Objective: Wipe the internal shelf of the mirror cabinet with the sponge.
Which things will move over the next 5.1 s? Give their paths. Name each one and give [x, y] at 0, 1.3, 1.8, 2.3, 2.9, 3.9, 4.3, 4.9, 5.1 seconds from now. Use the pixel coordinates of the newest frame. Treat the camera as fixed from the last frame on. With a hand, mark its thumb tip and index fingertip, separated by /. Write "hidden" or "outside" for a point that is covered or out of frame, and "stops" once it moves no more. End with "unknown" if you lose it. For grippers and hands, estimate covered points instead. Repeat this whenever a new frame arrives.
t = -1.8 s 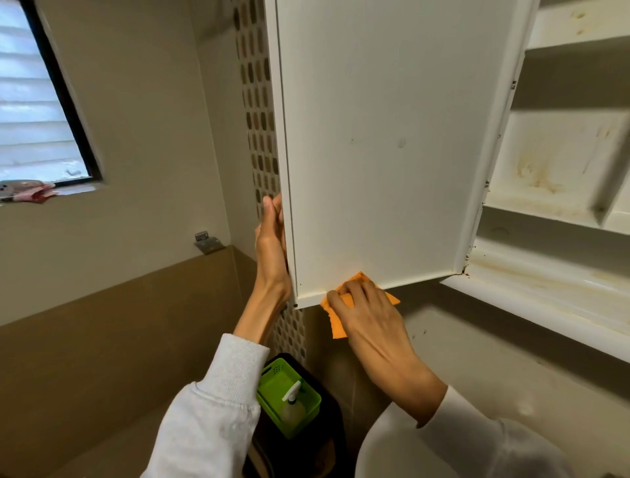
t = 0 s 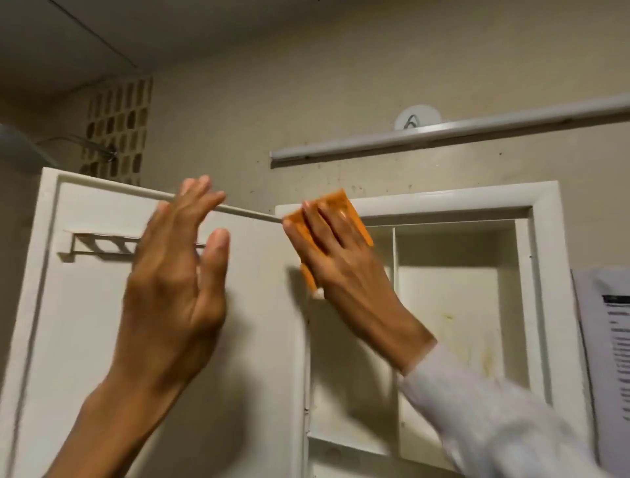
orange sponge cloth: [330, 229] hidden hidden [362, 477] [327, 289] [359, 294] [356, 294] [352, 293] [330, 289]

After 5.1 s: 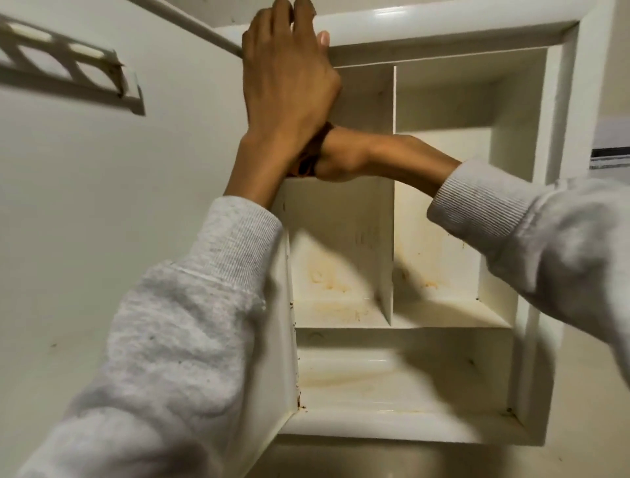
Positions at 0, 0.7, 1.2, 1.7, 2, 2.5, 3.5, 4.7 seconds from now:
orange sponge cloth: [303, 166] [322, 165] [408, 170] [393, 131] [398, 245] [440, 117] [472, 160] [415, 296]
left hand: [321, 33]/[305, 6] [296, 46]/[295, 10] [304, 51]/[299, 3] [394, 166]/[379, 148] [395, 162]/[379, 155] [390, 166]/[378, 158] [395, 158]/[375, 160] [400, 155]/[379, 164]
right hand: [307, 166]/[292, 166] [326, 158]/[319, 167] [389, 160]/[414, 168] [399, 150]/[393, 113] [410, 256]/[388, 210] [442, 142]/[431, 106] [457, 187]/[468, 139] [418, 302]/[423, 317]

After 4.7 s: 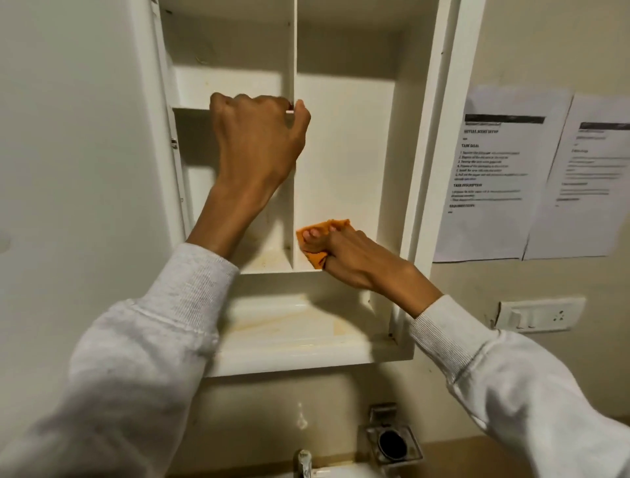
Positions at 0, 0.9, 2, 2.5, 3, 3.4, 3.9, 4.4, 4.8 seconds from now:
orange sponge cloth: [317, 242] [305, 252] [348, 278] [287, 215] [239, 167] [260, 259] [235, 165] [217, 249] [223, 196]
left hand: [299, 93]/[284, 105] [303, 94]/[283, 106] [296, 94]/[282, 113] [259, 90]/[265, 90] [215, 111]/[239, 91] [213, 106]/[243, 88] [208, 123]/[237, 113] [203, 109]/[240, 94] [205, 113]/[240, 94]
right hand: [319, 249]/[323, 262] [321, 258]/[310, 259] [346, 259]/[322, 276] [345, 245]/[347, 250] [236, 197]/[232, 169] [247, 216]/[254, 211] [206, 161]/[190, 167] [225, 240]/[232, 248] [229, 228]/[220, 229]

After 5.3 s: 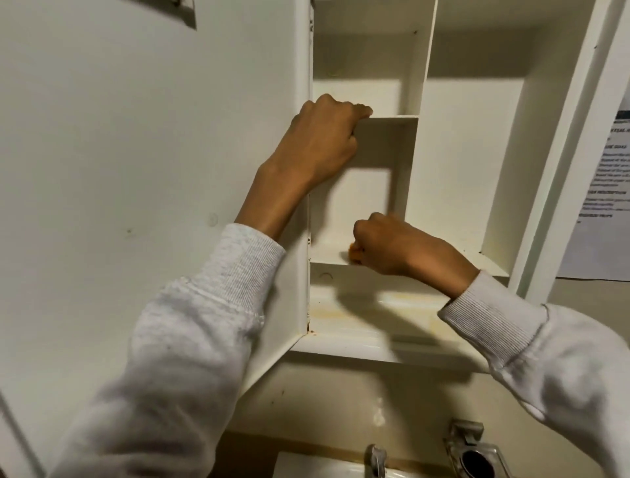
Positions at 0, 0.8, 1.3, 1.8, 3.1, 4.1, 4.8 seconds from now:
orange sponge cloth: [354, 252] [348, 261] [386, 157] [344, 237] [477, 335] [453, 334] [377, 333]
left hand: [334, 123]/[365, 99] [332, 135]/[368, 100] [360, 114]/[371, 108] [359, 118]/[370, 102] [375, 252]/[365, 227] [373, 261]/[365, 249] [374, 256]/[368, 241]
right hand: [354, 249]/[367, 248] [355, 264]/[348, 275] [385, 195]/[379, 185] [349, 237]/[359, 243] [427, 326]/[428, 330] [462, 363]/[449, 351] [370, 348]/[361, 353]

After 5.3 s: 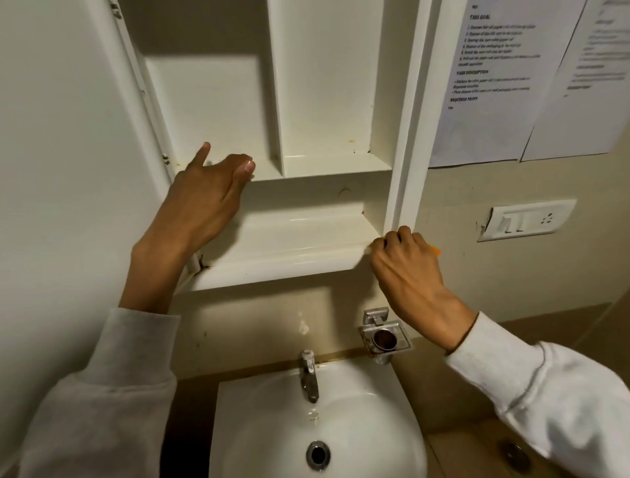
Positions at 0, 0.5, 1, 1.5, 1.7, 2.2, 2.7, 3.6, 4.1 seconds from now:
orange sponge cloth: [431, 251] [184, 278] [344, 266] [271, 227] [290, 225] [299, 209] [207, 244] [329, 226] [204, 235]
left hand: [243, 161]/[248, 167] [239, 159]/[246, 163] [239, 158]/[244, 165] [239, 161]/[244, 170] [238, 160]/[243, 169] [238, 149]/[251, 150] [236, 150]/[245, 150] [242, 148]/[254, 154] [238, 146]/[251, 153]
right hand: [403, 260]/[388, 251] [213, 287]/[205, 278] [378, 276]/[366, 258] [293, 230]/[286, 216] [306, 223]/[299, 215] [300, 215]/[317, 224] [204, 225]/[193, 223] [331, 226]/[337, 222] [225, 242]/[213, 232]

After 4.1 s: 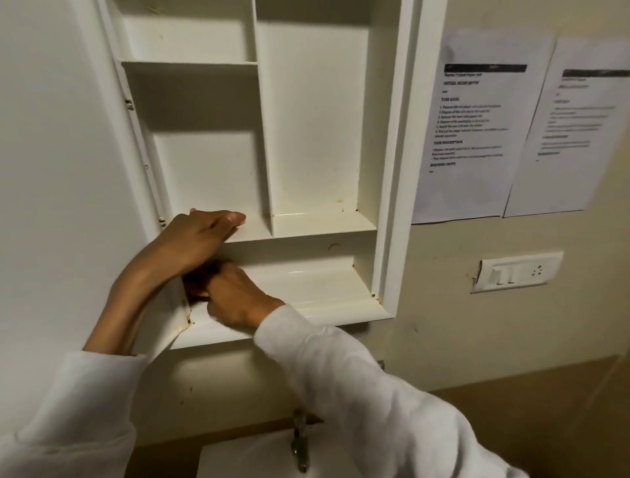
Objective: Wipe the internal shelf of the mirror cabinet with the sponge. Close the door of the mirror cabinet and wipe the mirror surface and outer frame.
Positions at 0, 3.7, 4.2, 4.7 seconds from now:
orange sponge cloth: [195, 290] hidden hidden [516, 81]
white mirrored cabinet door: [59, 217] hidden [256, 156] [270, 151]

